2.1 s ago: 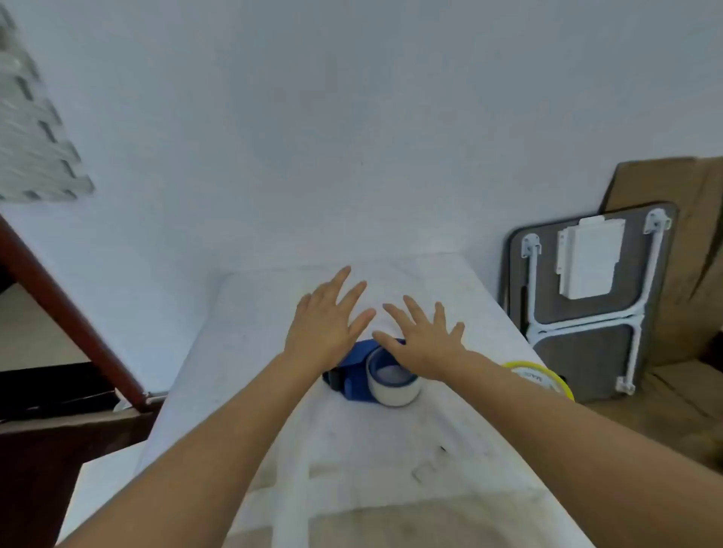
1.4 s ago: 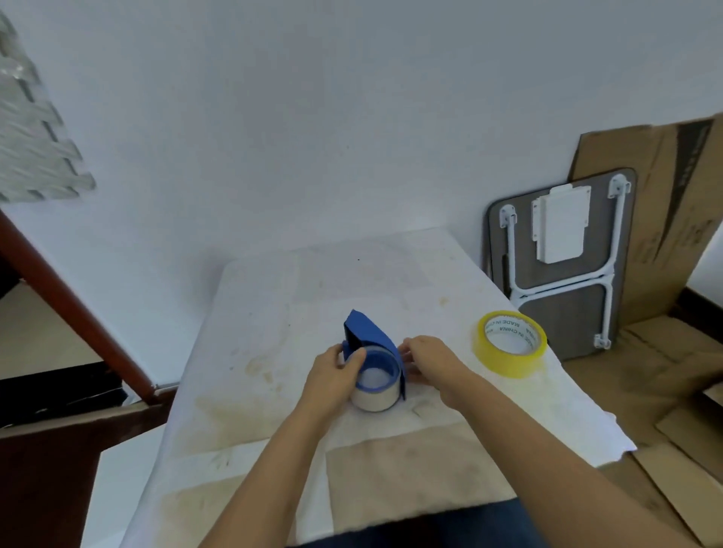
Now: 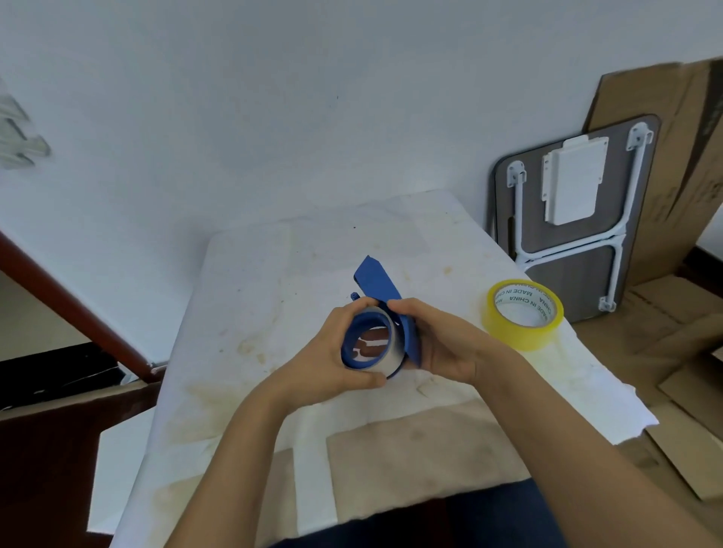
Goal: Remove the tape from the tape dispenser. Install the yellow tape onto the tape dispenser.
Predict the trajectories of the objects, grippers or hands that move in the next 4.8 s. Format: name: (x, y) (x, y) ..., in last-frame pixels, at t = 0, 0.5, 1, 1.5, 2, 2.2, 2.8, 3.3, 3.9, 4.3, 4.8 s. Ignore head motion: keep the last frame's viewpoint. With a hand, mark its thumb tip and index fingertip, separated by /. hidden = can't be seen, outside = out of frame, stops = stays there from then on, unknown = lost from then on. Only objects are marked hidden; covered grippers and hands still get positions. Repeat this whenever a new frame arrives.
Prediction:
blue tape dispenser: (386, 319) (393, 317) (385, 323) (415, 281) (588, 258) (590, 263) (462, 287) (408, 306) (402, 301) (394, 303) (393, 310)
nearly empty clear tape roll: (373, 341) (363, 337) (293, 323) (285, 327) (277, 331) stops
yellow tape roll: (523, 313) (523, 313) (523, 313) (523, 313) (523, 313) (522, 314) (381, 304) (350, 334) (358, 330) stops
left hand: (384, 379)/(383, 306) (382, 371)/(362, 300) (316, 339)/(269, 287) (325, 321)/(297, 270) (513, 291)/(467, 286) (505, 308)/(480, 305) (376, 328)/(382, 298) (326, 325)/(332, 289) (340, 294)/(352, 284) (349, 290)/(355, 280) (374, 290)/(361, 297)
right hand: (387, 307)/(367, 316) (384, 308)/(377, 312) (385, 306)/(378, 312) (423, 268)/(412, 269) (605, 241)/(603, 254) (606, 248)/(612, 259) (469, 269)/(459, 269) (413, 297)/(401, 294) (397, 309)/(395, 302) (395, 311)/(390, 302) (389, 335)/(392, 297)

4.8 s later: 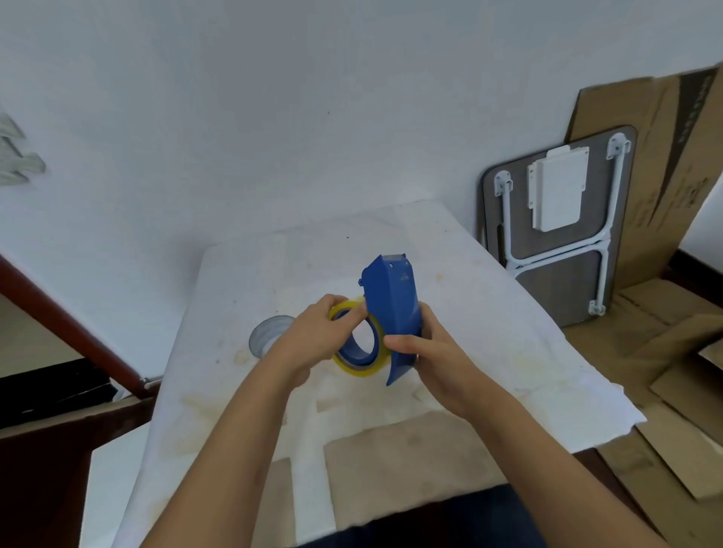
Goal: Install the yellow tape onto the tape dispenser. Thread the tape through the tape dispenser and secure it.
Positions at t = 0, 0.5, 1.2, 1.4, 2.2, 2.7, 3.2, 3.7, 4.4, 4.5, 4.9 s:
blue tape dispenser: (387, 316) (392, 313) (390, 319) (397, 314) (368, 296) (381, 292) (376, 293) (366, 301) (363, 314) (362, 315) (372, 310)
yellow tape roll: (358, 338) (360, 315) (370, 340) (380, 342) (366, 337) (375, 333) (378, 337) (383, 339) (382, 346) stops
left hand: (368, 298)/(355, 305) (367, 305)/(364, 276) (376, 304)/(372, 285) (376, 301)/(370, 293) (382, 339)/(354, 291) (391, 341)/(361, 282) (387, 333)/(363, 288) (387, 334)/(368, 289) (386, 332)/(371, 292) (386, 330)/(372, 294) (379, 320)/(370, 297)
right hand: (384, 340)/(385, 304) (376, 360)/(396, 297) (389, 330)/(410, 294) (407, 307)/(410, 287) (385, 299)/(380, 294) (381, 298)/(379, 297) (377, 297)/(374, 298) (378, 305)/(376, 303) (375, 294)/(373, 296) (376, 294)/(375, 297) (391, 289)/(387, 295)

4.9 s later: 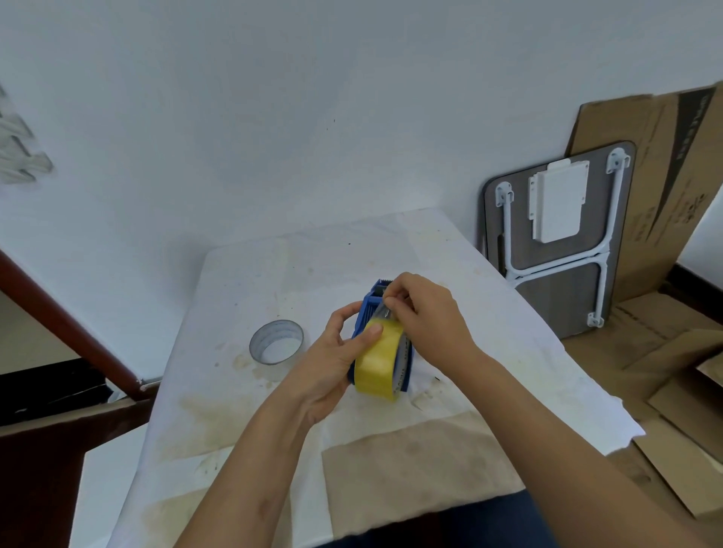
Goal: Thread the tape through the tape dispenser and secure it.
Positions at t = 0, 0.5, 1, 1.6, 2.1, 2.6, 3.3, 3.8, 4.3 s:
blue tape dispenser: (374, 316) (378, 310) (381, 312) (394, 306) (394, 300) (402, 293) (411, 316) (407, 318) (403, 309)
yellow tape roll: (383, 357) (387, 352) (391, 355) (404, 350) (409, 341) (402, 327) (394, 350) (382, 354) (386, 346)
left hand: (381, 327)/(371, 304) (388, 319)/(373, 294) (384, 318)/(376, 306) (385, 317)/(385, 303) (429, 336)/(385, 277) (425, 343)/(391, 275) (419, 331)/(399, 308) (405, 326)/(384, 315) (406, 319)/(382, 306)
right hand: (393, 297)/(389, 302) (411, 284)/(406, 290) (416, 286)/(413, 290) (417, 277)/(411, 278) (417, 272)/(412, 274) (418, 265)/(413, 266) (424, 251)/(417, 256) (402, 243)/(405, 259) (408, 251)/(412, 262)

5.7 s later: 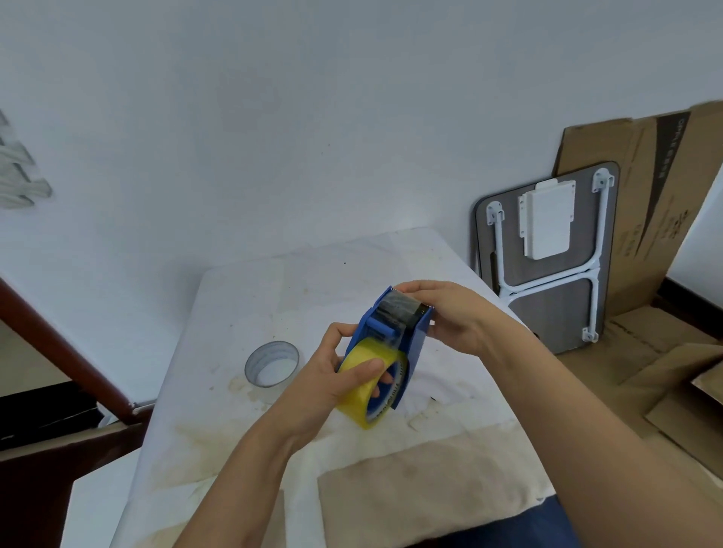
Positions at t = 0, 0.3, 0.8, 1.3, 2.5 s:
blue tape dispenser: (390, 339) (369, 321) (375, 317) (390, 312) (381, 314)
nearly empty clear tape roll: (273, 369) (273, 369) (273, 369) (273, 369) (289, 359)
yellow tape roll: (372, 382) (360, 360) (369, 358) (387, 349) (385, 338)
left hand: (385, 359)/(372, 335) (366, 331)/(353, 315) (357, 315)/(357, 316) (378, 319)/(365, 304) (309, 381)/(299, 319)
right hand: (405, 306)/(390, 296) (416, 319)/(373, 295) (376, 330)/(366, 290) (392, 333)/(389, 279) (387, 324)/(392, 280)

